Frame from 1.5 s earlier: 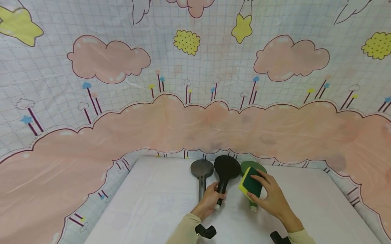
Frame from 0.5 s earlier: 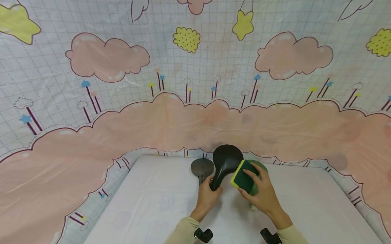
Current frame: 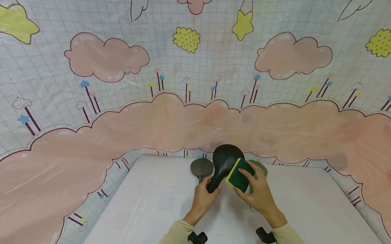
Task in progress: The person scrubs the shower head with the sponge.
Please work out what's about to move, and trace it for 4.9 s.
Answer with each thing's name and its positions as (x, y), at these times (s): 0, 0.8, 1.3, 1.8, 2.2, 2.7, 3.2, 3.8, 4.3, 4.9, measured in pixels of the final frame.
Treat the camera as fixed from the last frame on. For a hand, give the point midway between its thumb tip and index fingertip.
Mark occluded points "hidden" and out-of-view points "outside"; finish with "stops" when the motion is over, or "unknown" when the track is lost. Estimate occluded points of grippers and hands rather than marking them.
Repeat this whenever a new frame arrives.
black shower head: (224, 166) (223, 168) (223, 168) (223, 171) (222, 171) (221, 172) (220, 175) (221, 177) (222, 179) (222, 181)
yellow and green sponge: (240, 175) (236, 178) (233, 181) (244, 177) (238, 182) (242, 180) (245, 178) (245, 180) (248, 176) (249, 176)
left hand: (213, 182) (214, 185) (214, 185) (211, 189) (211, 189) (209, 190) (205, 193) (206, 194) (206, 196) (206, 198)
right hand: (232, 179) (227, 183) (224, 186) (234, 182) (229, 188) (233, 186) (236, 184) (236, 185) (241, 181) (242, 180)

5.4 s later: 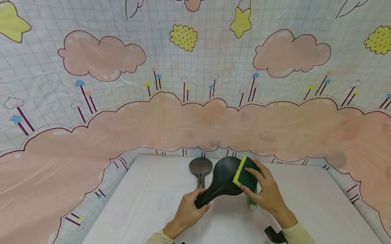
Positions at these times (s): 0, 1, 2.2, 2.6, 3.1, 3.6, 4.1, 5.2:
yellow and green sponge: (246, 174) (249, 173) (247, 176) (245, 176) (240, 178) (246, 175) (239, 178) (242, 174)
right hand: (240, 178) (243, 178) (241, 179) (239, 179) (233, 183) (240, 177) (231, 182) (237, 179)

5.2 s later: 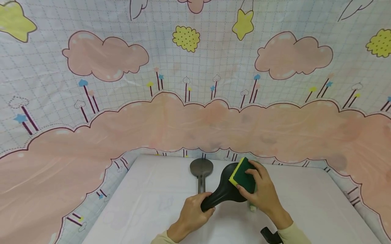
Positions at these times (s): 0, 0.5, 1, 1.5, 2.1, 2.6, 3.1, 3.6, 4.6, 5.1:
black shower head: (227, 188) (222, 193) (229, 190) (223, 192) (228, 191) (228, 188) (225, 179) (223, 174) (223, 172) (223, 170)
yellow and green sponge: (243, 176) (237, 180) (247, 176) (237, 179) (242, 173) (251, 171) (250, 174) (241, 180) (250, 173) (247, 176)
left hand: (209, 201) (211, 203) (210, 203) (210, 202) (209, 201) (208, 201) (208, 197) (209, 193) (210, 190) (211, 186)
right hand: (238, 180) (229, 186) (240, 180) (229, 184) (234, 177) (245, 174) (244, 178) (234, 185) (244, 178) (239, 181)

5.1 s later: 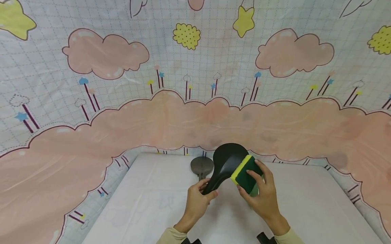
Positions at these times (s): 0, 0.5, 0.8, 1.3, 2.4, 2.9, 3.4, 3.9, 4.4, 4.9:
yellow and green sponge: (247, 174) (244, 175) (240, 177) (236, 181) (233, 186) (238, 179) (233, 184) (228, 189) (223, 194) (225, 195)
left hand: (211, 184) (213, 182) (214, 181) (215, 179) (214, 180) (215, 182) (215, 181) (214, 176) (210, 174) (211, 177)
right hand: (239, 179) (236, 181) (233, 184) (228, 188) (225, 192) (230, 186) (225, 192) (219, 196) (215, 203) (217, 204)

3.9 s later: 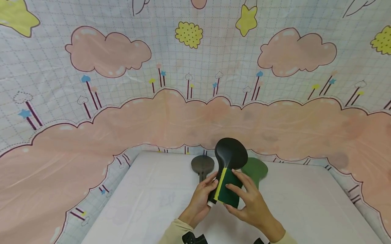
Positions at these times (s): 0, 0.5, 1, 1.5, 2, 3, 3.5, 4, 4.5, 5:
black shower head: (226, 164) (223, 164) (221, 166) stops
yellow and green sponge: (229, 188) (224, 193) (226, 193) (228, 188) (228, 190) (228, 188) (225, 196) (225, 196) (227, 191) (226, 191)
right hand: (220, 195) (216, 201) (218, 202) (220, 197) (219, 199) (220, 197) (217, 205) (217, 206) (218, 199) (217, 200)

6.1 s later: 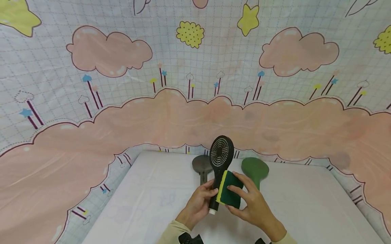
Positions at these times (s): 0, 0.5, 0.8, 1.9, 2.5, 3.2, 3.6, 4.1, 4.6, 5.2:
black shower head: (220, 166) (223, 165) (221, 165) (225, 167) (227, 169) (228, 173) (227, 175) (229, 176) (233, 181) (233, 181)
yellow and green sponge: (230, 189) (226, 195) (223, 199) (228, 192) (238, 183) (255, 171) (256, 170) (259, 170) (265, 163) (265, 162)
left hand: (216, 183) (213, 178) (212, 176) (215, 180) (215, 182) (215, 187) (213, 186) (215, 188) (216, 194) (216, 195)
right hand: (221, 197) (219, 203) (215, 208) (221, 200) (231, 192) (250, 176) (250, 174) (255, 171) (265, 160) (263, 163)

